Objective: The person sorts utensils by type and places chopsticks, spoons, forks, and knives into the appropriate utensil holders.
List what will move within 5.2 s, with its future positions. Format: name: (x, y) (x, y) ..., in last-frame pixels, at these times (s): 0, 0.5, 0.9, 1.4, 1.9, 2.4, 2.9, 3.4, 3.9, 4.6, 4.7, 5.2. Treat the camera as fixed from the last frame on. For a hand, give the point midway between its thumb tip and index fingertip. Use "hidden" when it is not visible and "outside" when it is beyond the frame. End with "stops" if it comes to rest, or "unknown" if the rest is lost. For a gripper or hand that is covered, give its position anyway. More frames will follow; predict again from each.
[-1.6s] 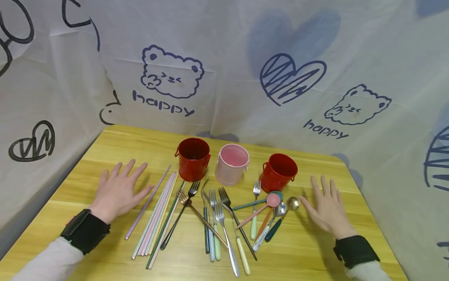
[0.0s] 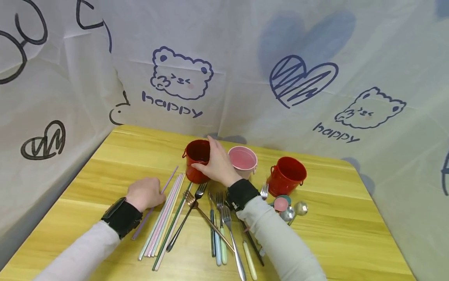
purple chopstick: (157, 201) (154, 203) (159, 176) (173, 110) (195, 119) (201, 137) stops
pale green chopstick: (160, 216) (160, 216) (160, 216) (160, 216) (160, 216) (160, 216) (160, 216) (160, 216) (161, 217) (152, 215) (152, 214) (157, 194)
left hand: (161, 194) (160, 194) (162, 170) (175, 118) (194, 125) (180, 149) (170, 179) (167, 196) (170, 196) (167, 194) (166, 194) (168, 175)

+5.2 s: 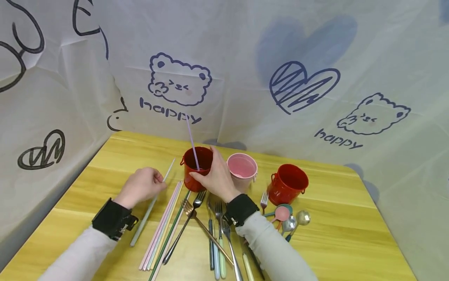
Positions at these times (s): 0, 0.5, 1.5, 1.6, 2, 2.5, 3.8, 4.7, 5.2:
pale green chopstick: (154, 201) (169, 156) (191, 128) (193, 133) (193, 144) stops
light pink chopstick: (160, 224) (160, 224) (160, 224) (160, 224) (160, 224) (160, 224) (156, 226) (154, 208) (154, 184)
left hand: (166, 182) (170, 148) (192, 121) (193, 126) (181, 150) (169, 185) (165, 210) (162, 197) (160, 174)

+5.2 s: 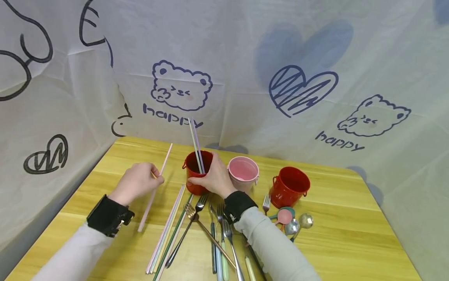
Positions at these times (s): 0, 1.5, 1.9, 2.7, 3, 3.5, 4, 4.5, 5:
light pink chopstick: (156, 187) (190, 144) (195, 148) stops
pink chopstick: (166, 229) (166, 229) (166, 229) (166, 229) (166, 229) (164, 229) (156, 225) (156, 213) (161, 198)
left hand: (163, 177) (187, 147) (180, 159) (169, 194) (171, 206) (172, 211) (168, 209) (166, 196) (169, 182)

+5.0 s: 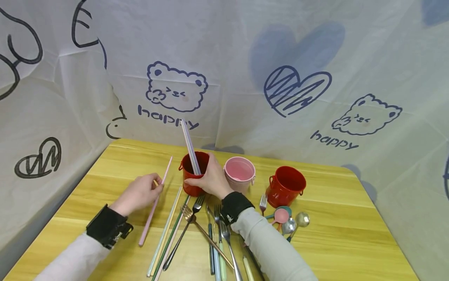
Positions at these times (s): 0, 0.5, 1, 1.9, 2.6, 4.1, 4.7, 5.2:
pink chopstick: (157, 200) (161, 175) (167, 132) (189, 147) stops
light blue chopstick: (165, 231) (165, 231) (165, 231) (165, 231) (165, 231) (162, 229) (153, 225) (149, 215)
left hand: (165, 184) (167, 163) (170, 126) (182, 154) (174, 178) (170, 216) (164, 214) (159, 205)

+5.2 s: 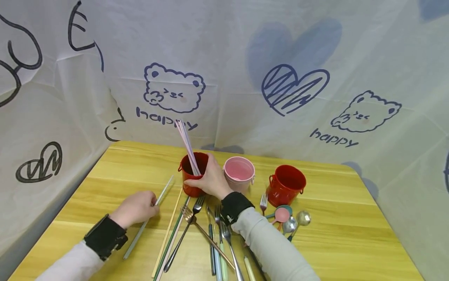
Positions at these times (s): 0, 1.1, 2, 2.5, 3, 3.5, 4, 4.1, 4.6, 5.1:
light blue chopstick: (149, 216) (164, 131) (187, 147) stops
yellow chopstick: (167, 233) (167, 233) (167, 233) (167, 233) (167, 233) (167, 233) (167, 233) (167, 233) (161, 230) (151, 227)
left hand: (158, 206) (169, 134) (185, 147) (187, 155) (184, 158) (177, 174) (176, 205) (177, 209) (169, 213) (163, 212)

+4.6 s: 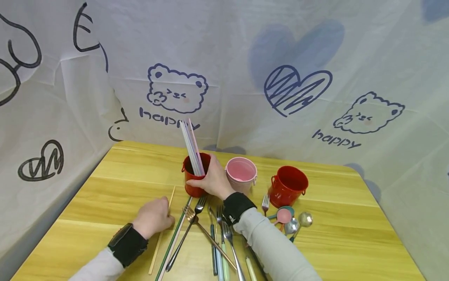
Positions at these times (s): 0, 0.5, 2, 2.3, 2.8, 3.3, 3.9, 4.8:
yellow chopstick: (163, 229) (154, 226) (164, 169) (164, 148) (171, 124) (181, 136) (189, 148) (189, 148)
left hand: (171, 213) (165, 212) (168, 162) (168, 144) (174, 123) (185, 135) (183, 159) (178, 204)

